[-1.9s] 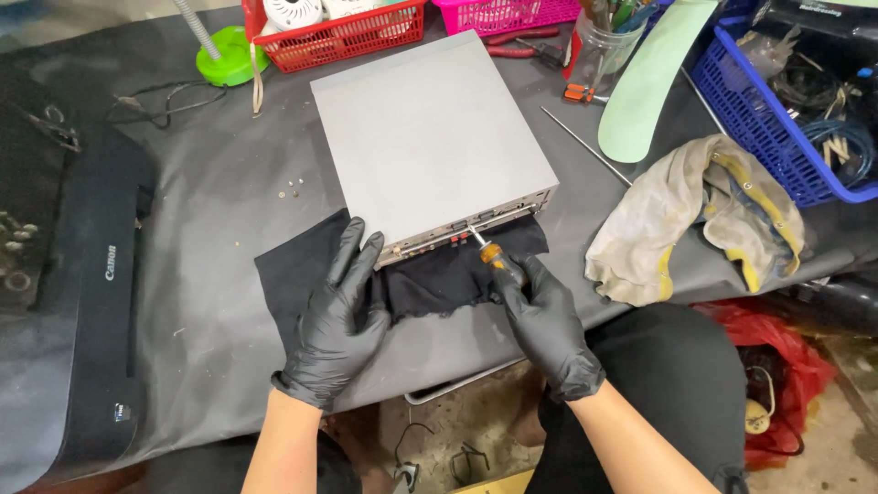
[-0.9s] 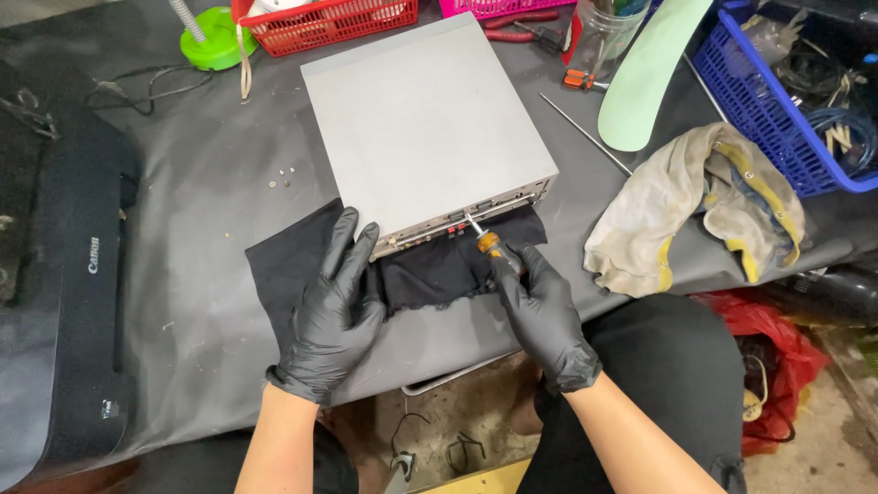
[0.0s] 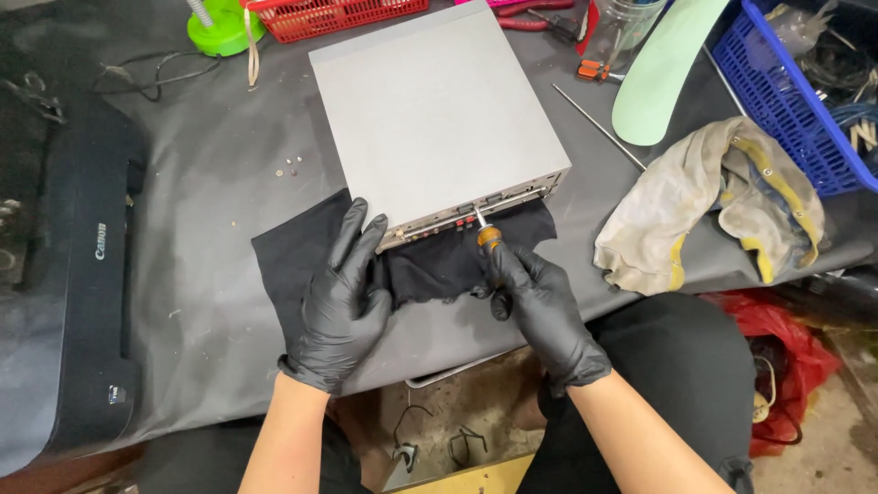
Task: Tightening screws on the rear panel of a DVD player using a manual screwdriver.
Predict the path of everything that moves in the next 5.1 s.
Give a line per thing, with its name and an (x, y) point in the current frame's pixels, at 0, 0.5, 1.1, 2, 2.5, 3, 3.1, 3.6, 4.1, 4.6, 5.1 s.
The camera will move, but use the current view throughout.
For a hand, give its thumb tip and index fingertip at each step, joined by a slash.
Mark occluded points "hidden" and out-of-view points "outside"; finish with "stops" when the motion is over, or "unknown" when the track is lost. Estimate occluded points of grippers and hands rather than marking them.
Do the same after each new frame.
stubby orange and black screwdriver: (490, 239) (492, 241) (489, 241) (494, 238) (498, 239) (496, 239) (493, 240) (502, 234) (509, 233) (444, 263) (424, 260)
right hand: (495, 247)/(488, 276) (487, 248)/(488, 250) (487, 268)/(497, 259) (502, 257)/(494, 270) (494, 269)/(514, 250) (508, 259)/(510, 262) (505, 259)/(505, 264) (523, 254)/(524, 253) (518, 252)/(514, 256) (460, 290)/(459, 278) (443, 283)/(438, 278)

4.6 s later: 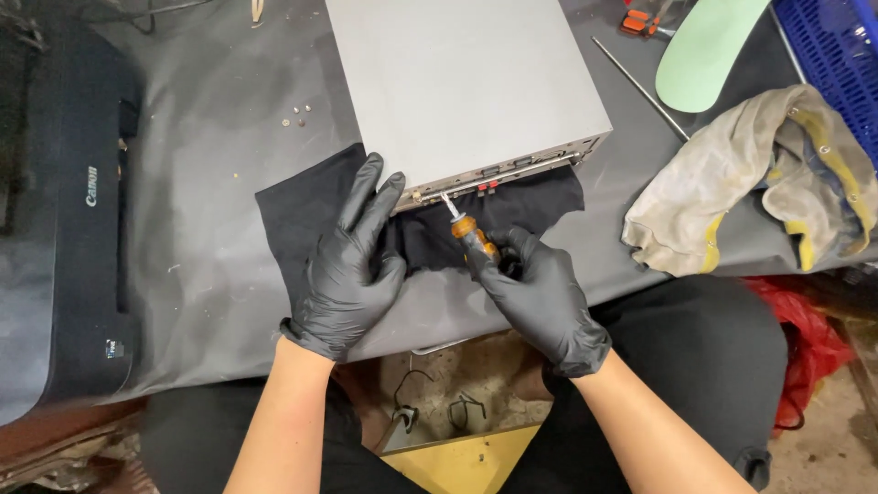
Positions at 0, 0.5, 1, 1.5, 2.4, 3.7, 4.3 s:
stubby orange and black screwdriver: (465, 228) (443, 224) (445, 224) (448, 224) (427, 233) (447, 219) (421, 238)
left hand: (391, 255)/(407, 177) (389, 258)/(405, 177) (387, 257)/(403, 176) (391, 256)/(405, 177) (386, 264)/(389, 187) (384, 254)/(394, 174) (365, 228)/(372, 183)
right hand: (481, 258)/(480, 245) (463, 250)/(457, 244) (461, 246)/(459, 244) (465, 249)/(464, 239) (443, 261)/(431, 278) (450, 236)/(440, 240) (425, 273)/(431, 239)

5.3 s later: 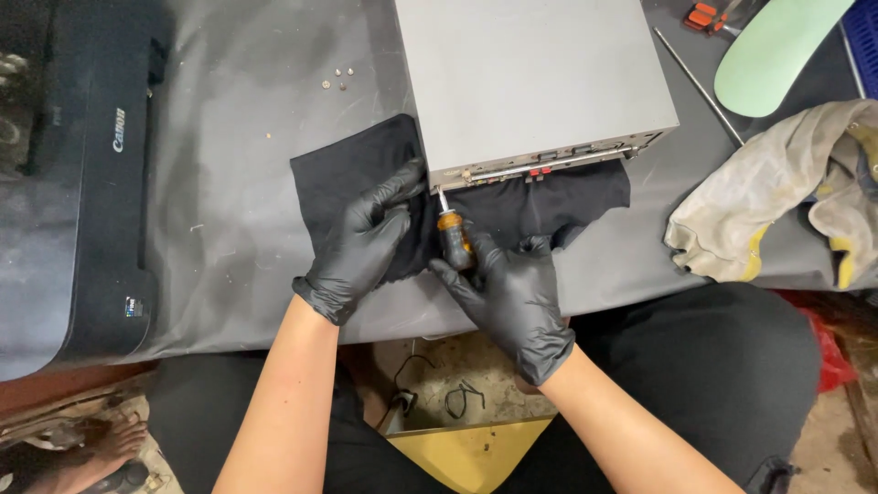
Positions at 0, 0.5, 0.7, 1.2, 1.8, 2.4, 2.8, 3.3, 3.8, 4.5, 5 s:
stubby orange and black screwdriver: (451, 225) (452, 225) (459, 224) (492, 215) (490, 207) (517, 223) (537, 214) (594, 197) (589, 190) (592, 192) (581, 191)
left hand: (408, 213)/(424, 168) (414, 220)/(425, 169) (415, 215)/(423, 163) (426, 202)/(430, 139) (444, 217)/(455, 146) (431, 217)/(454, 146) (433, 217)/(456, 149) (445, 217)/(463, 147) (443, 219)/(459, 151) (434, 222)/(459, 154) (434, 230)/(461, 154)
right hand: (424, 258)/(449, 233) (445, 257)/(467, 265) (454, 258)/(470, 264) (502, 254)/(507, 229) (492, 244)/(501, 217) (527, 262)/(542, 252) (547, 250)/(556, 231) (602, 226)/(609, 198) (601, 222)/(611, 194) (582, 221)/(601, 222) (582, 210)/(584, 220)

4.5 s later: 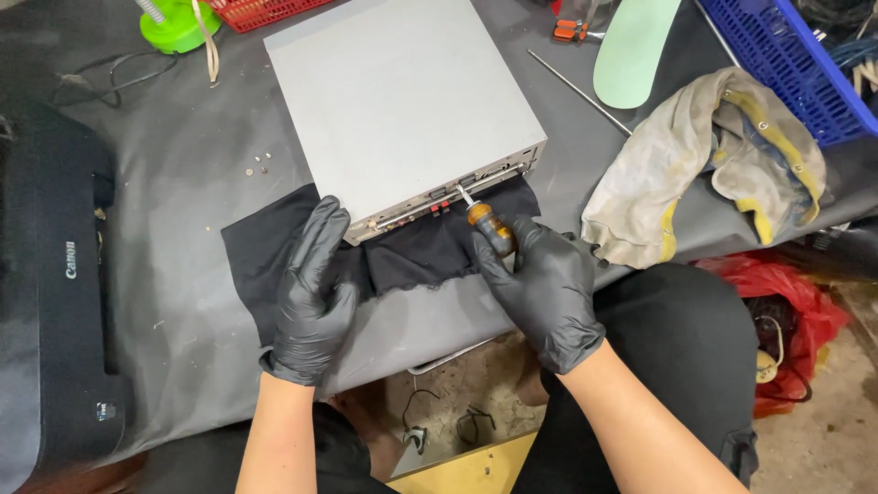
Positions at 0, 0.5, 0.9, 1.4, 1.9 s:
right hand: (479, 244)/(499, 241) (479, 234)/(491, 240) (475, 242)/(491, 230) (475, 241)/(490, 231) (461, 236)/(480, 235)

